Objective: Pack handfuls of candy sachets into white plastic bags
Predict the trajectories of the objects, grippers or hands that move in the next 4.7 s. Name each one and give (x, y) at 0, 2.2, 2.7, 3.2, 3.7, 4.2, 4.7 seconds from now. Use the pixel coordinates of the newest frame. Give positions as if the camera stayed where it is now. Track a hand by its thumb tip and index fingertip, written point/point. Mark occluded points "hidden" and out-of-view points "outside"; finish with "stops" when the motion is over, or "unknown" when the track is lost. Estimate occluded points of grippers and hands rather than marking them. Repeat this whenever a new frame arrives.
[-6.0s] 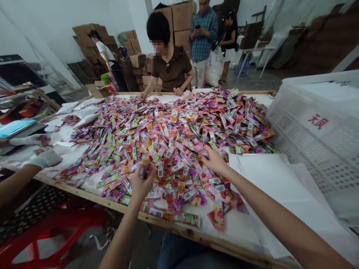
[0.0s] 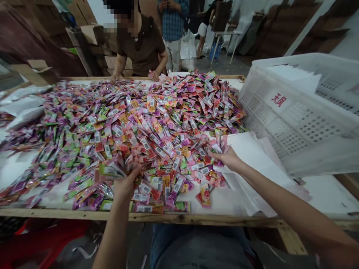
handful of candy sachets: (121, 169) (263, 204) (281, 180) (293, 164) (258, 164) (287, 177) (318, 189)
white plastic bag: (255, 168) (255, 168) (255, 168) (255, 168) (243, 162) (233, 181) (231, 164)
right hand: (209, 151)/(213, 148) (264, 222)/(247, 204) unknown

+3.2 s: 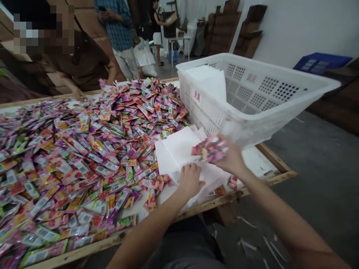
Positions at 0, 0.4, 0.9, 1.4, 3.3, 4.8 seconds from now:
handful of candy sachets: (211, 149) (196, 155) (192, 166) (219, 167) hidden hidden
white plastic bag: (188, 158) (184, 157) (177, 177) (178, 161) stops
stack of white plastic bags: (210, 82) (210, 82) (210, 82) (210, 82) (222, 38) outside
left hand: (203, 179)/(200, 171) (195, 171)/(196, 170) (177, 168)/(181, 169) (178, 178)/(180, 180) (199, 47)/(180, 19) unknown
right hand: (210, 160)/(208, 144) (200, 162)/(198, 149) (186, 175)/(188, 170) (210, 172)/(210, 159) unknown

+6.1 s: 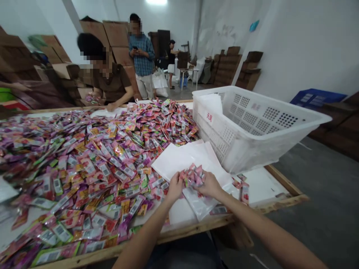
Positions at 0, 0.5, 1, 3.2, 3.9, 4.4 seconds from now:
handful of candy sachets: (193, 177) (187, 185) (192, 181) (193, 188) (188, 187) (187, 181)
white plastic bag: (197, 191) (188, 170) (183, 169) (178, 166) (180, 167) (182, 164)
left hand: (183, 177)/(186, 180) (186, 186)/(185, 174) (188, 182)/(186, 171) (188, 177)/(193, 172) (180, 179)/(176, 176) (177, 175)/(178, 176)
right hand: (196, 187)/(195, 181) (197, 188)/(189, 177) (197, 192)/(188, 176) (190, 178)/(188, 176) (186, 176)/(187, 174) (183, 180)/(186, 172)

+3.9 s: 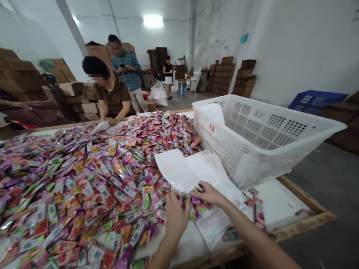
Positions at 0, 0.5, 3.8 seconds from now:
white plastic bag: (184, 179) (186, 176) (179, 194)
left hand: (185, 195)/(180, 192) (180, 191)/(183, 191) (186, 221)/(193, 219)
right hand: (191, 191)/(191, 188) (188, 198)/(191, 187) (187, 212)/(186, 192)

